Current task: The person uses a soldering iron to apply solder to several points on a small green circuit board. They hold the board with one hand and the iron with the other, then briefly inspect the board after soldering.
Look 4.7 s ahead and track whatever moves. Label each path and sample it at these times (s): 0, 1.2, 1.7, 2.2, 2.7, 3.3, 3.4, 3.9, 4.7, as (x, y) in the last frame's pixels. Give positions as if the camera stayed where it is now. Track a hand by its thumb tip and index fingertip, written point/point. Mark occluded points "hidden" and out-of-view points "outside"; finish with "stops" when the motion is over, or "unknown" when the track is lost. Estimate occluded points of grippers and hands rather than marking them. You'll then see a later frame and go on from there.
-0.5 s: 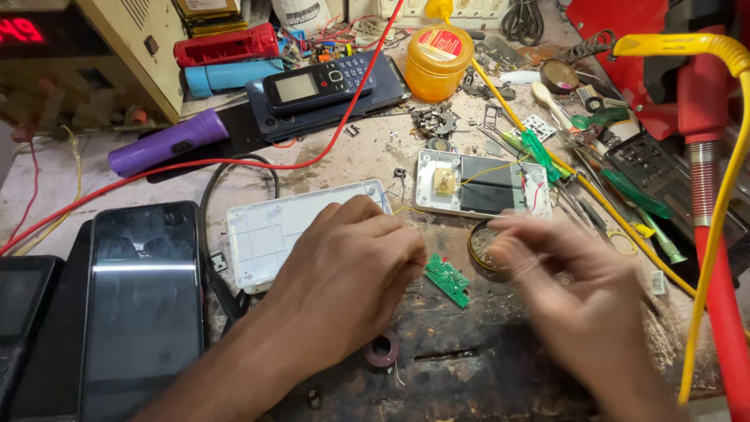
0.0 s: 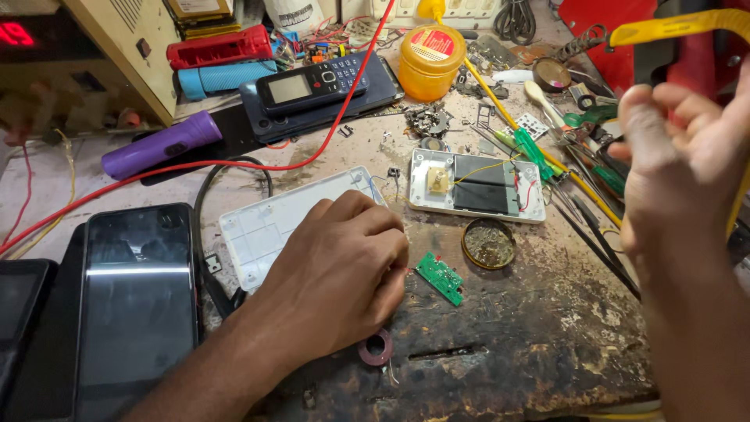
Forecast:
yellow soldering iron: (647, 30) hidden (595, 326) (558, 323) (550, 318) (547, 316) (546, 316) (542, 319) (514, 327)
right hand: (635, 106)/(739, 56) (703, 136)/(708, 121) (615, 339)/(631, 308) (573, 324)/(602, 298) (566, 318)/(593, 299) (562, 316)/(581, 291) (564, 313)/(580, 291) (555, 321)/(569, 300) (530, 321)/(536, 298)

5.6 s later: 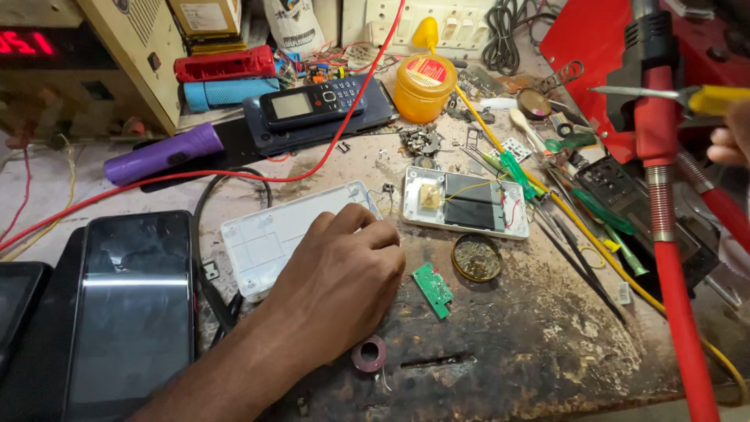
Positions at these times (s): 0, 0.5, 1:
yellow soldering iron: (717, 101) (633, 60) (624, 74)
left hand: (393, 282)/(389, 278) (397, 280)/(392, 277) (401, 278)/(403, 271)
right hand: (708, 143)/(712, 137) (627, 67)/(639, 60) (437, 314)/(446, 271)

